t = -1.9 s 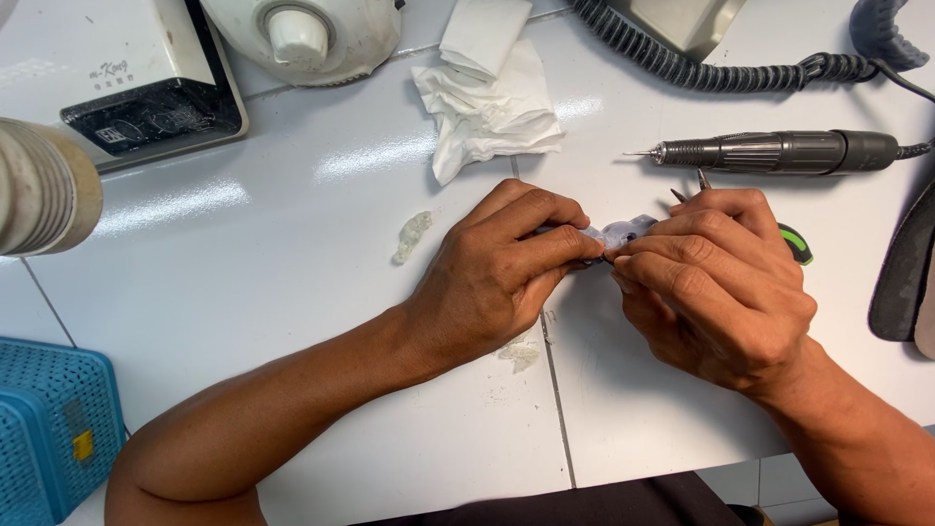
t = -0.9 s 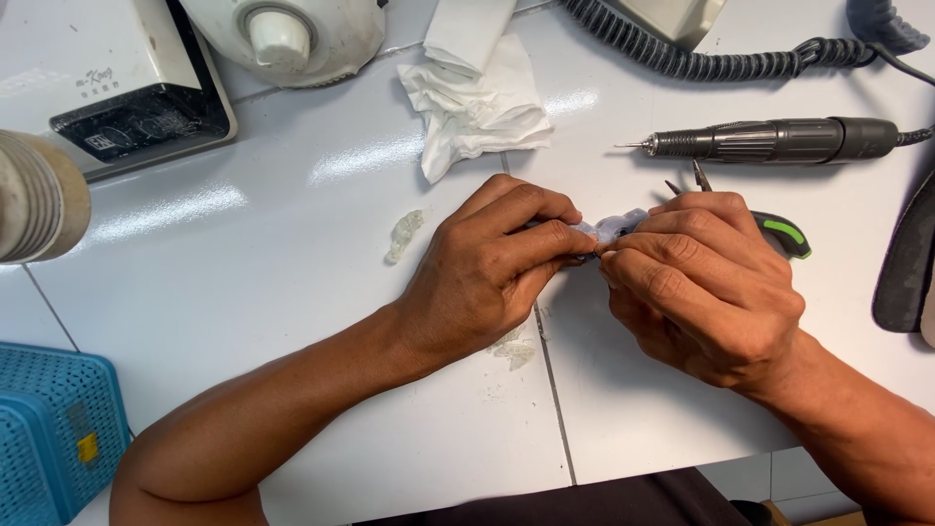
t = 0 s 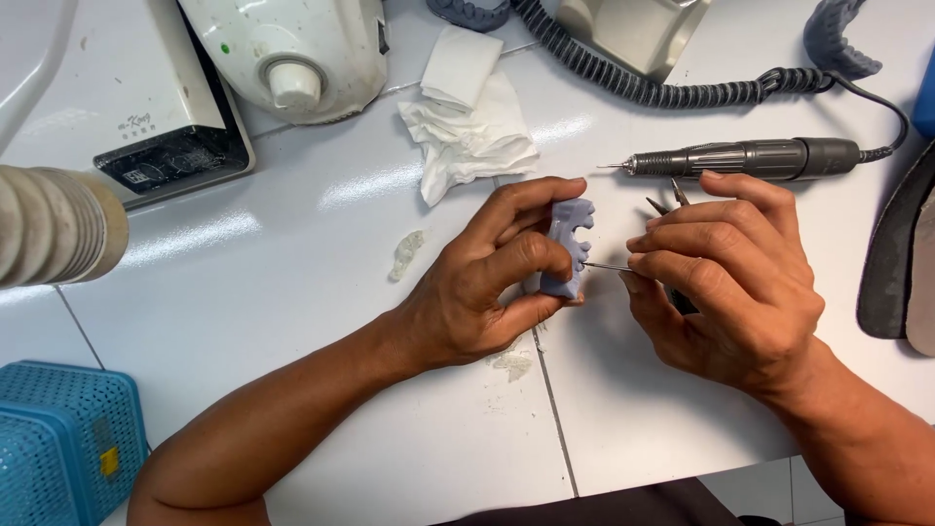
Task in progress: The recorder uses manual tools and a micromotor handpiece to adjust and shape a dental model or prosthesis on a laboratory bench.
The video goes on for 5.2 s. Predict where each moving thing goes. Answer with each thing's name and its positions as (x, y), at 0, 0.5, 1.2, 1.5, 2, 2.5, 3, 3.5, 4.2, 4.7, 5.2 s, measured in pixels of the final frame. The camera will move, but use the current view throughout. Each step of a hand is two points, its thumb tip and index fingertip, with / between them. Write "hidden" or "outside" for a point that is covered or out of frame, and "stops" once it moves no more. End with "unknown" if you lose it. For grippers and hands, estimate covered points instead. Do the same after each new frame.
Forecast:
grey-blue dental model: (567, 248) (584, 256) (601, 262) (605, 264) (593, 262) (592, 263) (597, 276) (601, 279) (601, 273) (592, 260) (592, 267)
thin metal bur: (608, 267) (619, 270) (627, 285) (632, 292) (617, 281) (614, 283) (615, 292) (617, 284) (616, 276) stops
left hand: (574, 311)/(562, 279) (595, 330)/(584, 251) (598, 355)/(604, 198) (589, 315)/(603, 199) (594, 342)/(592, 212) (593, 343)/(588, 214) (592, 361)/(601, 223) (599, 363)/(610, 233) (596, 342)/(618, 235) (593, 338)/(601, 202) (593, 347)/(604, 209)
right hand: (625, 262)/(640, 267) (625, 273)/(636, 266) (627, 282)/(655, 275) (630, 283)/(660, 280) (633, 284)/(632, 283) (632, 285)/(630, 277) (626, 284)/(628, 280) (646, 291)/(635, 266) (655, 266)/(632, 259) (653, 278)/(634, 259) (640, 284)/(626, 262)

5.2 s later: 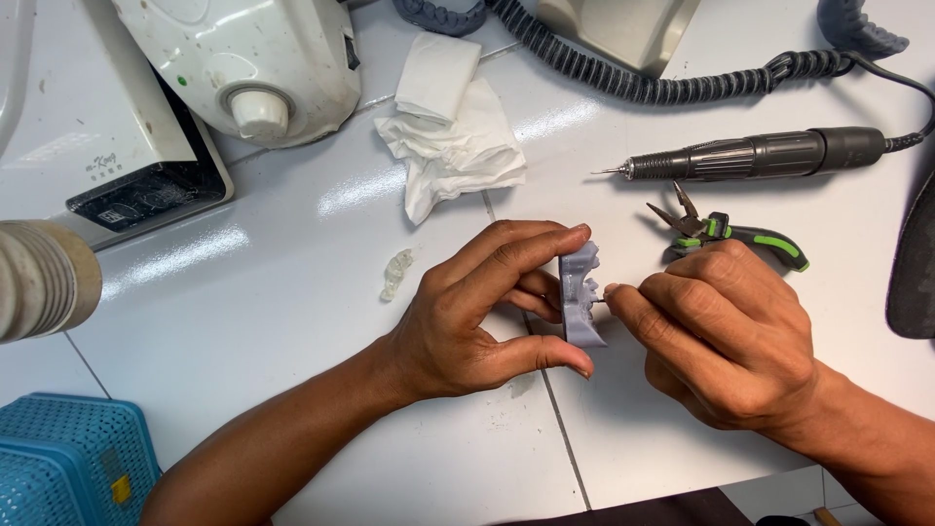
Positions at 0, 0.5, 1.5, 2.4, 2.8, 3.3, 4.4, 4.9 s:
grey-blue dental model: (579, 295) (594, 306) (609, 329) (575, 298) (572, 321) (575, 321) (574, 302) (576, 302)
thin metal bur: (600, 301) hidden hidden (613, 323) (603, 351) (606, 348) (615, 303) (609, 307)
left hand: (583, 380)/(588, 234) (588, 345)/(616, 318) (615, 363)/(644, 365) (565, 366)/(578, 238) (554, 383)/(586, 276) (545, 393)/(588, 254) (573, 372)/(564, 273) (577, 375)/(579, 242)
right hand: (636, 307)/(618, 286) (661, 304)/(624, 277) (661, 305)/(634, 280) (642, 305)/(645, 310) (607, 337)/(630, 336) (610, 335)/(633, 338) (617, 302)/(657, 310) (614, 301)/(646, 304)

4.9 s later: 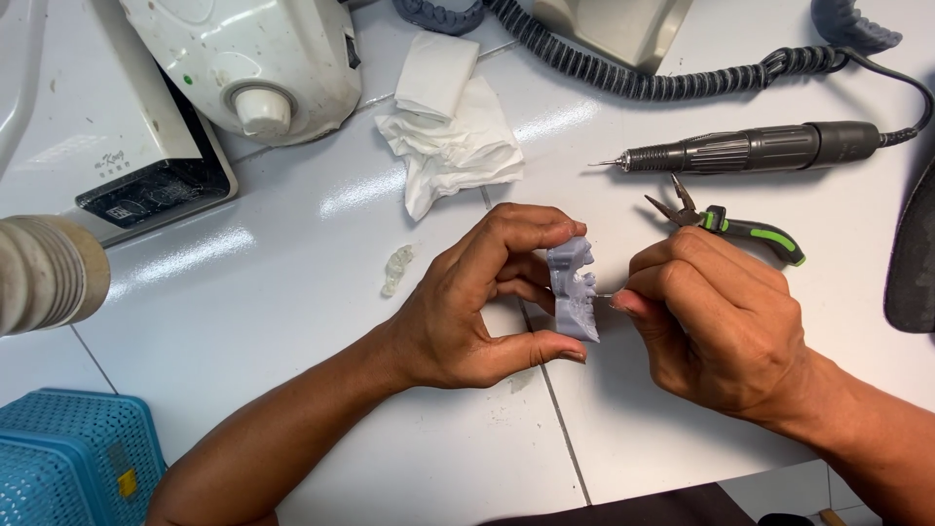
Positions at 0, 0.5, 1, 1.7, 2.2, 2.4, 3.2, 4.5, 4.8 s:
grey-blue dental model: (573, 289) (570, 277) (557, 252) (557, 257) (558, 254) (556, 251) (539, 246) (535, 249) (532, 239)
thin metal bur: (605, 295) (579, 366) stops
black micromotor handpiece: (749, 149) (749, 149) (749, 149) (749, 149) (749, 149) (749, 149) hidden (784, 163) (767, 152)
left hand: (574, 363)/(574, 230) (574, 349)/(568, 221) (560, 314)/(548, 192) (561, 321)/(560, 195) (559, 319)/(560, 188) (552, 309)/(561, 180) (546, 297)/(539, 187) (543, 292)/(541, 192) (545, 285)/(535, 182)
right hand: (610, 290)/(641, 291) (615, 277)/(629, 281) (600, 525)/(581, 486) outside/(603, 506) outside/(607, 504) (594, 524)/(613, 491) (619, 324)/(594, 312) (712, 160)/(767, 107) (705, 153)/(747, 103)

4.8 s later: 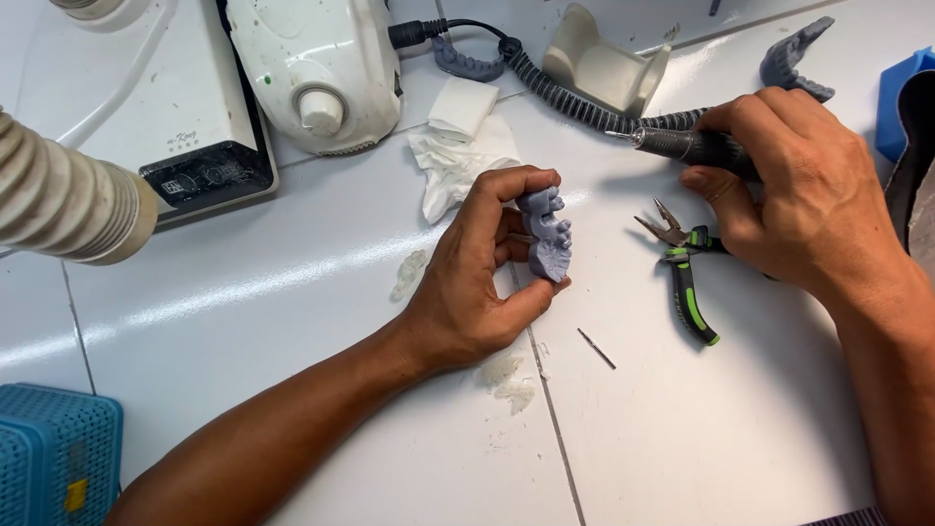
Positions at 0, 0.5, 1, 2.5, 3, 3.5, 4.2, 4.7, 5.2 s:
grey-blue dental model: (546, 234) (538, 233) (538, 234) hidden hidden (544, 181) (532, 166) (538, 176) (540, 170)
black micromotor handpiece: (733, 152) (720, 154) (724, 154) hidden hidden hidden (707, 136) stops
right hand: (683, 177)/(711, 134) (685, 179)/(686, 127) (682, 178)/(688, 128) unknown

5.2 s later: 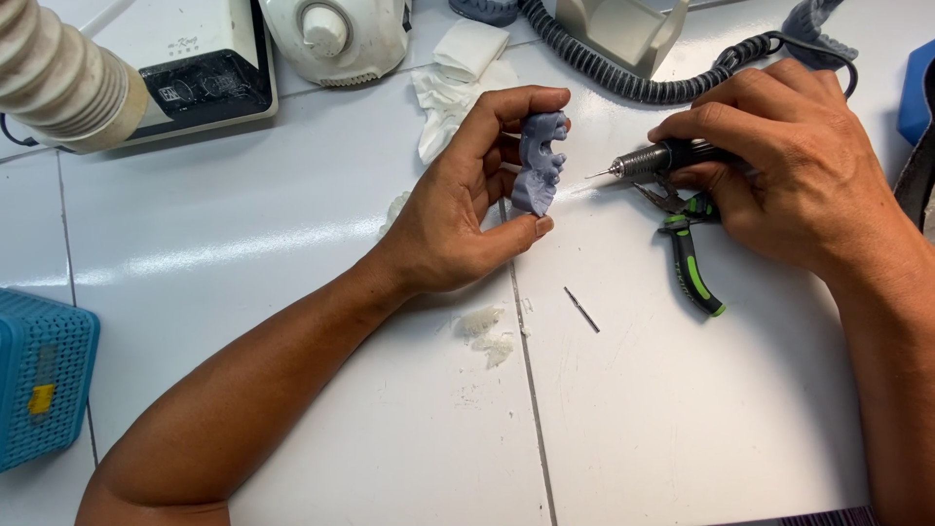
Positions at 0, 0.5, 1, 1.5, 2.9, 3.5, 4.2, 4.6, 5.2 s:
grey-blue dental model: (539, 164) (536, 170) (522, 167) (526, 176) (530, 182) (528, 184) (524, 184) (464, 149) (229, 16)
black micromotor handpiece: (707, 149) (711, 140) (695, 165) (692, 173) (684, 176) (680, 178) (682, 180) (692, 165) (702, 164)
left hand: (537, 233)/(556, 105) (543, 235)/(545, 107) (537, 222)/(524, 109) (544, 233)/(530, 120) (548, 243)/(539, 128) (548, 242)/(537, 131) (546, 242)/(531, 133) (484, 187)/(474, 91) (322, 57)/(273, 12)
right hand: (697, 177)/(673, 139) (682, 169)/(665, 126) (639, 199)/(662, 147) (627, 206)/(650, 152) (622, 202)/(631, 160) (625, 208)/(633, 162) (626, 210)/(637, 160) (644, 196)/(662, 136) (644, 191)/(664, 135)

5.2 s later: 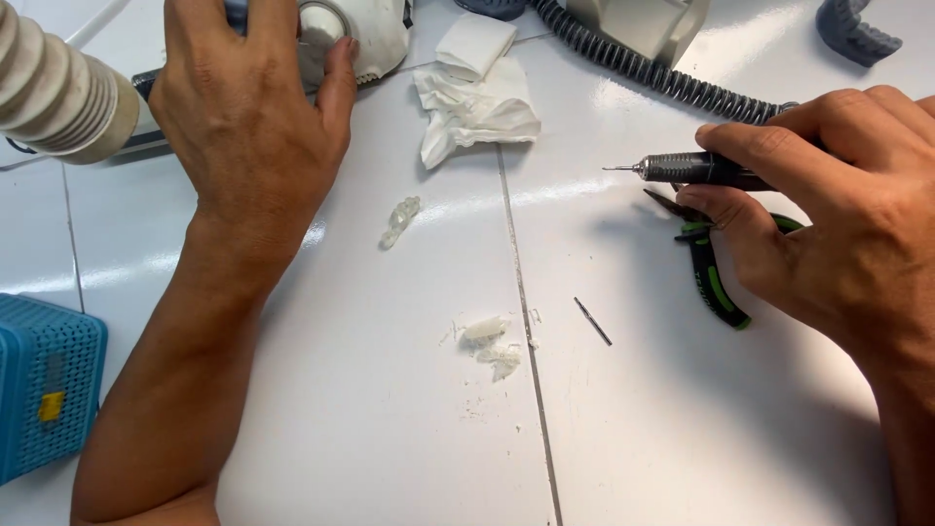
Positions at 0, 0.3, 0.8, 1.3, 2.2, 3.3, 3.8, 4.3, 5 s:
grey-blue dental model: (235, 13) (234, 9) (496, 188) (518, 212) (227, 46) hidden hidden hidden hidden
black micromotor handpiece: (760, 172) (762, 173) (734, 195) (720, 210) stops
left hand: (336, 54)/(281, 8) (339, 57)/(278, 2) (512, 217)/(520, 114) (543, 266)/(539, 154) (317, 86)/(270, 42) (295, 116)/(229, 41) (318, 83)/(267, 51) (315, 90)/(271, 52) (321, 92)/(276, 58)
right hand: (688, 201)/(716, 139) (686, 200)/(717, 140) (669, 232)/(689, 173) (659, 248)/(672, 185) (662, 240)/(681, 174) (660, 247)/(677, 185) stops

